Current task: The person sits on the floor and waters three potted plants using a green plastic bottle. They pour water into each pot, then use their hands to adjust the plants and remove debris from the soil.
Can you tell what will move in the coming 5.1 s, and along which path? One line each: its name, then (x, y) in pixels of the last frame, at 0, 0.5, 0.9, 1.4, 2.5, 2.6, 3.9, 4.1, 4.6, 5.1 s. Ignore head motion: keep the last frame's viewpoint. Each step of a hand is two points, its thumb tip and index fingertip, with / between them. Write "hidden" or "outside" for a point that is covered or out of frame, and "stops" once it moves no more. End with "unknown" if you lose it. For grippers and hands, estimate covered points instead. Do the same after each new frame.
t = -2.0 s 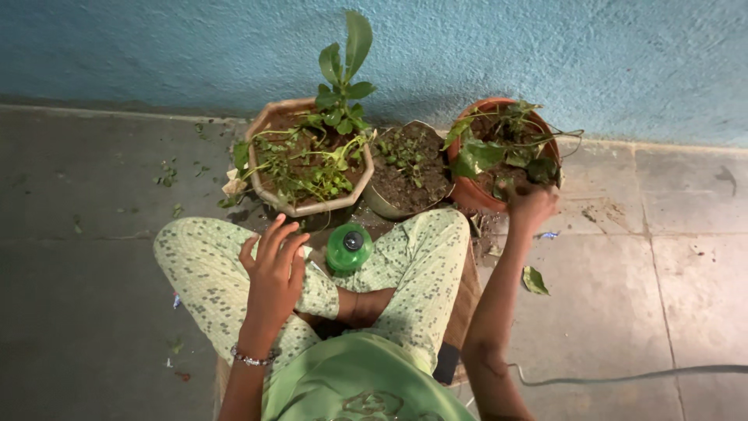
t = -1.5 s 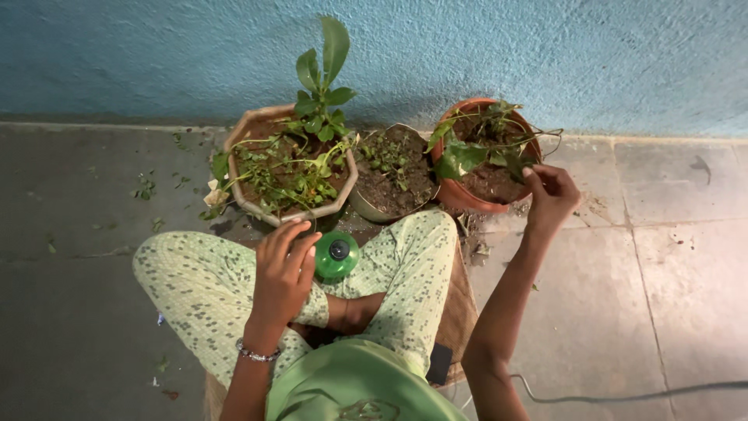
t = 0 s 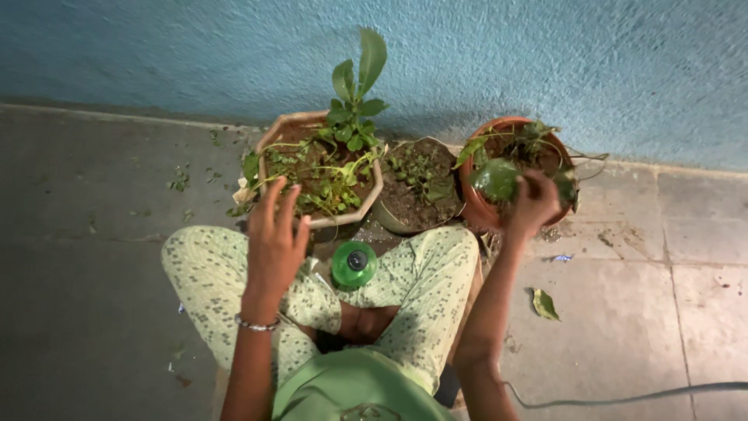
left hand: (308, 218)/(296, 188) (272, 213)/(259, 191) (307, 207)/(303, 201) (486, 166)/(491, 152) (477, 167)/(482, 161) (476, 169)/(482, 161) (279, 226)/(276, 221) (258, 234)/(254, 228) (277, 224)/(271, 220) (284, 226)/(276, 221)
right hand: (522, 178)/(534, 170) (449, 196)/(455, 174) (500, 185)/(510, 175) (507, 175)/(517, 171) (492, 180)/(502, 167) (493, 181)/(502, 167) (488, 182)/(492, 162) stops

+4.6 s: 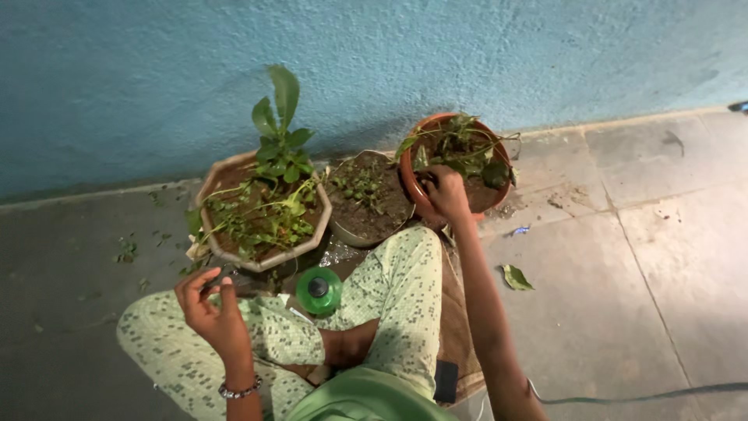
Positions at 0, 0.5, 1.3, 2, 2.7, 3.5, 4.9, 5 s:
left hand: (226, 275)/(219, 273) (234, 275)/(225, 273) (252, 246)/(242, 235) (459, 160)/(466, 127) (447, 173)/(459, 145) (217, 188)/(159, 151) (201, 231)/(203, 216) (197, 229)/(197, 211)
right hand: (427, 182)/(426, 170) (424, 182)/(428, 167) (438, 175)/(432, 150) (469, 176)/(467, 158) (474, 154)/(485, 126) (422, 194)/(443, 174) (266, 203)/(255, 191) (259, 207)/(247, 192)

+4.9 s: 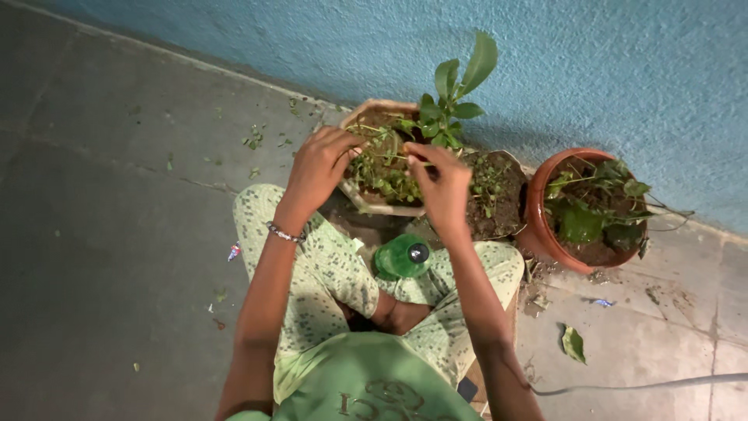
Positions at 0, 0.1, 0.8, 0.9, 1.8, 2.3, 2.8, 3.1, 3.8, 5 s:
left hand: (349, 152)/(358, 140) (347, 149)/(356, 134) (386, 135)/(402, 114) (395, 136)/(402, 103) (333, 168)/(337, 168) (330, 167)/(337, 169) (333, 169)/(337, 170) (352, 167)/(352, 143) (368, 162)/(364, 156) (364, 162)/(364, 154)
right hand: (413, 156)/(410, 141) (404, 157)/(403, 138) (385, 126)/(384, 111) (383, 132)/(392, 109) (377, 164)/(381, 151) (400, 141)/(407, 134) (382, 161)/(381, 150) (383, 169)/(377, 154) (380, 179)/(376, 166) (381, 174)/(373, 160)

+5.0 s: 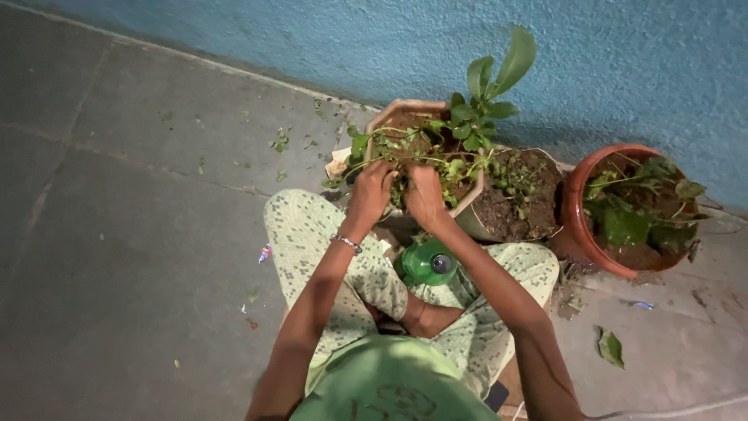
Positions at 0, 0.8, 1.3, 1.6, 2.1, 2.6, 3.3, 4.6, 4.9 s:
left hand: (393, 173)/(393, 165) (384, 174)/(389, 149) (374, 186)/(381, 172) (401, 204)/(407, 193) (382, 190)/(378, 156) (380, 167)/(381, 138) (388, 154)/(384, 150) (379, 159)/(376, 160) (379, 163)/(377, 163)
right hand: (410, 184)/(402, 170) (432, 198)/(412, 173) (492, 205)/(496, 186) (439, 183)/(448, 177) (457, 205)/(459, 185) (492, 185)/(501, 167) (489, 183)/(501, 168) (453, 289)/(474, 265) (406, 288)/(440, 255)

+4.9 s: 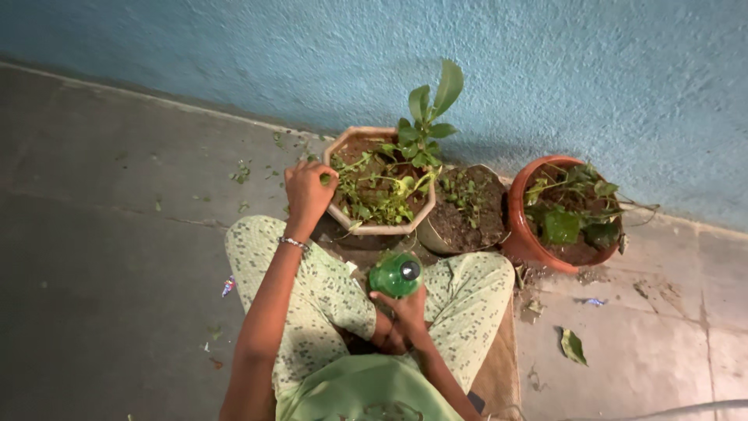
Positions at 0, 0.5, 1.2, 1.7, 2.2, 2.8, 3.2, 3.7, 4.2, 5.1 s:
green plastic bottle with black cap: (394, 276) (422, 281) (567, 195) (529, 185) (507, 185) (510, 178) (546, 219) (580, 245) (576, 251) (578, 264)
left hand: (335, 178)/(333, 177) (332, 180)/(326, 175) (333, 175)/(320, 164) (331, 190)/(323, 187) (322, 200)/(315, 181) (329, 205)/(327, 194) (333, 206)/(327, 193) (330, 202)/(323, 188) (330, 202)/(323, 188) (320, 218)/(303, 198)
right hand: (371, 295)/(400, 260) (400, 290)/(421, 274) (525, 193)/(609, 170) (496, 196)/(514, 137) (486, 195)/(471, 146) (485, 193)/(468, 139) (515, 222)/(524, 169) (538, 243)/(558, 194) (541, 248)/(553, 200) (543, 257)/(565, 205)

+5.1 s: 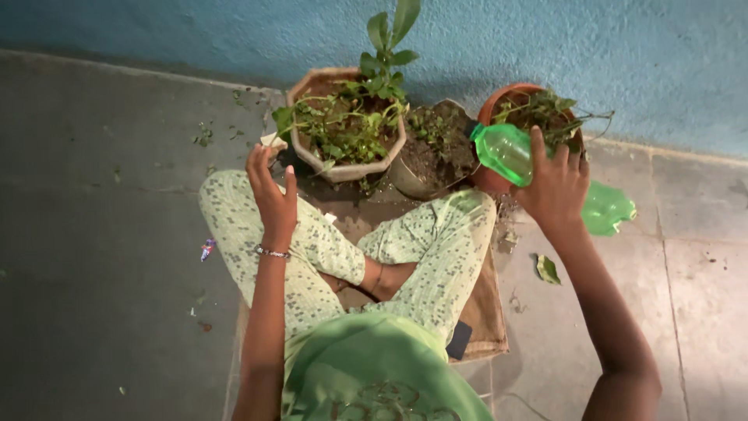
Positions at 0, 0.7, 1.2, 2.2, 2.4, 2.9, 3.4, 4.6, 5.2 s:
green plastic bottle with black cap: (552, 179) (539, 177) (536, 185) (625, 222) (616, 225) (617, 223) (637, 234) (659, 228) (615, 229)
left hand: (291, 169)/(270, 148) (332, 195)/(313, 174) (306, 186)/(283, 174) (305, 188)/(281, 175) (307, 189)/(281, 174) (308, 193)/(283, 179) stops
right hand: (518, 184)/(536, 126) (508, 186)/(525, 125) (499, 190)/(525, 133) (581, 220)/(646, 172) (573, 220)/(638, 178) (575, 218)/(625, 166) (592, 229)/(636, 174) (609, 222)/(663, 170) (572, 228)/(619, 185)

